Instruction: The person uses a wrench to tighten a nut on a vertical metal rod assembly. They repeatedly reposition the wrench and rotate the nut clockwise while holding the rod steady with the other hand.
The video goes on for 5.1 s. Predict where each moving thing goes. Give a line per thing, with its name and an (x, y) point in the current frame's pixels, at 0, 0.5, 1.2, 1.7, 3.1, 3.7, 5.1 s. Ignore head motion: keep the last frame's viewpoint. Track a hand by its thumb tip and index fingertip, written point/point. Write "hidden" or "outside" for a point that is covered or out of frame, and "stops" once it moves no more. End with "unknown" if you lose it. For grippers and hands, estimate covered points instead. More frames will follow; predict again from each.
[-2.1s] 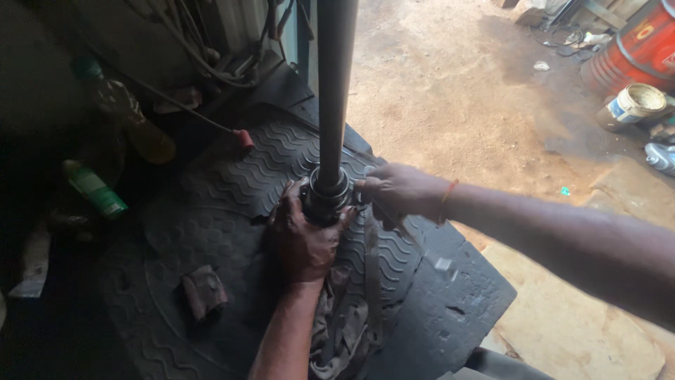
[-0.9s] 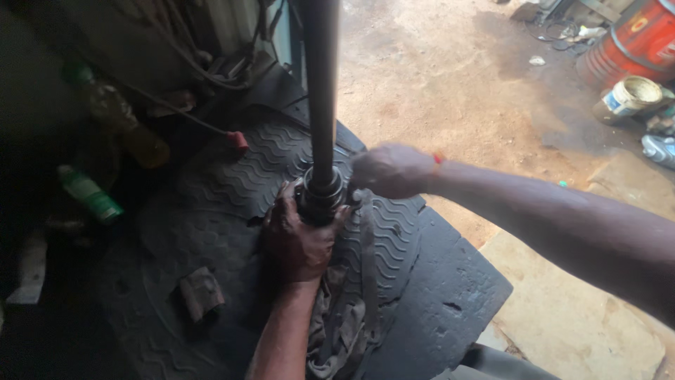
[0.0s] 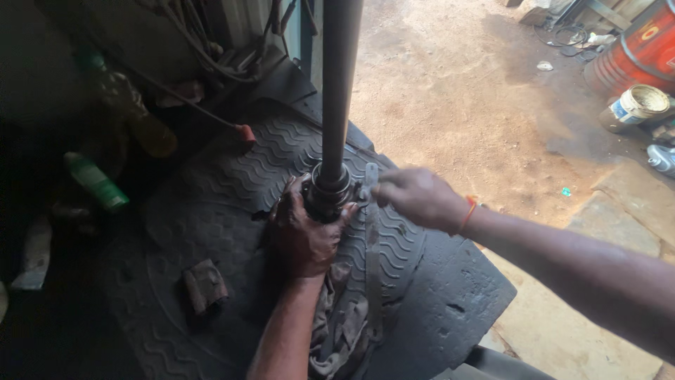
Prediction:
silver ring wrench: (394, 178) (388, 227) (406, 205) stops
right hand: (375, 191)/(374, 199) (355, 193)/(352, 176) (354, 191)/(350, 171) (348, 187)/(358, 176) (345, 185)/(352, 175) (346, 186)/(351, 176) (351, 186)/(354, 172)

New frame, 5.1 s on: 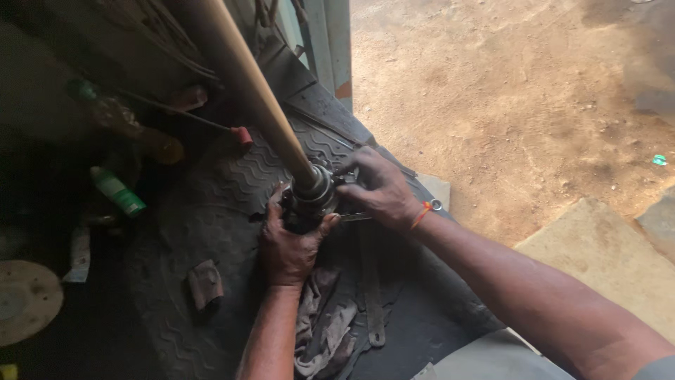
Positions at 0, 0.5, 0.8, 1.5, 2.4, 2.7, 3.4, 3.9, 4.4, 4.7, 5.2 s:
dirty grey rag: (325, 324) (325, 324) (325, 324) (325, 324) (325, 324) (319, 323) (358, 249) (332, 254) (339, 263) (336, 270) (336, 270)
right hand: (338, 191)/(344, 175) (338, 194)/(347, 173) (338, 193)/(343, 175) (333, 189)/(345, 174) (372, 282)/(352, 260) (336, 326)/(332, 310) (400, 224)/(401, 215) (344, 227)/(335, 176) (365, 267)/(342, 234) (358, 196)/(367, 183) (354, 190)/(349, 179)

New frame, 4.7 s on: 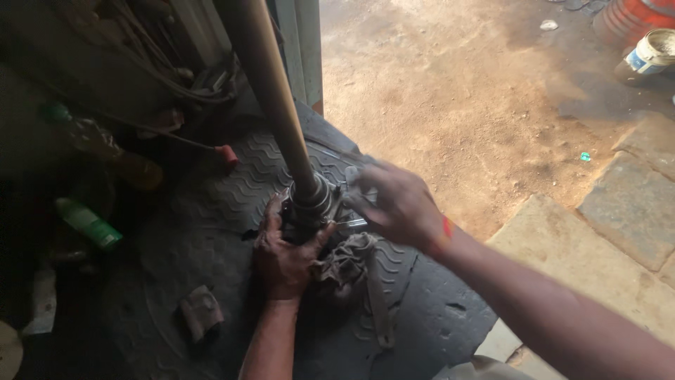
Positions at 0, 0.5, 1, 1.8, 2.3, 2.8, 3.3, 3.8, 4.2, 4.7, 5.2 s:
dirty grey rag: (346, 264) (346, 264) (346, 264) (352, 230) (352, 227) (361, 195) (347, 240) (372, 291) stops
right hand: (349, 197)/(355, 184) (343, 192)/(337, 182) (340, 198)/(338, 167) (368, 198)/(367, 190) (338, 178)/(344, 181) (355, 151)/(348, 161) (347, 233)/(334, 206) (330, 188)/(339, 173) (339, 194)/(339, 175) stops

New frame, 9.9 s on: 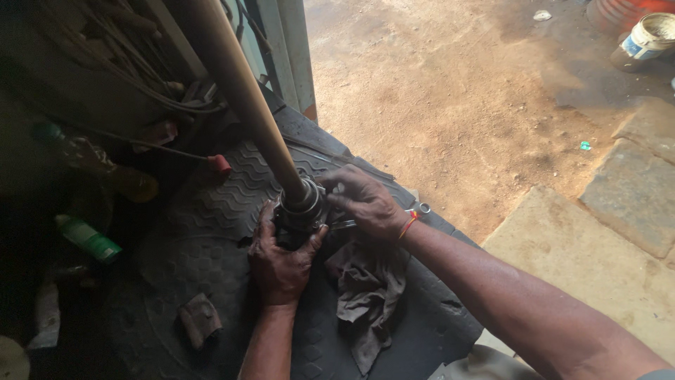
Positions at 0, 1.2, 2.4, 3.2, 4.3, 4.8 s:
right hand: (327, 200)/(321, 186) (327, 221)/(315, 180) (335, 221)/(317, 184) (330, 222)/(314, 191) (328, 193)/(324, 186) (379, 238)/(388, 231)

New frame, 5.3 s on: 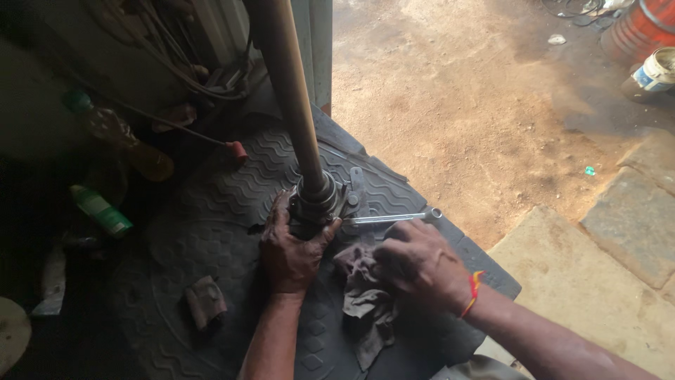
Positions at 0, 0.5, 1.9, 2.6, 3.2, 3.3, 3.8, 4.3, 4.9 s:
dirty grey rag: (370, 290) (341, 217) (340, 205) (337, 305) (345, 316) stops
right hand: (377, 273)/(380, 256) (342, 201)/(333, 183) (342, 185)/(344, 177) (363, 330)/(337, 307) (390, 210)/(385, 205) (376, 198)/(370, 192) (337, 192)/(334, 182) (342, 187)/(343, 186) (335, 189)/(342, 183)

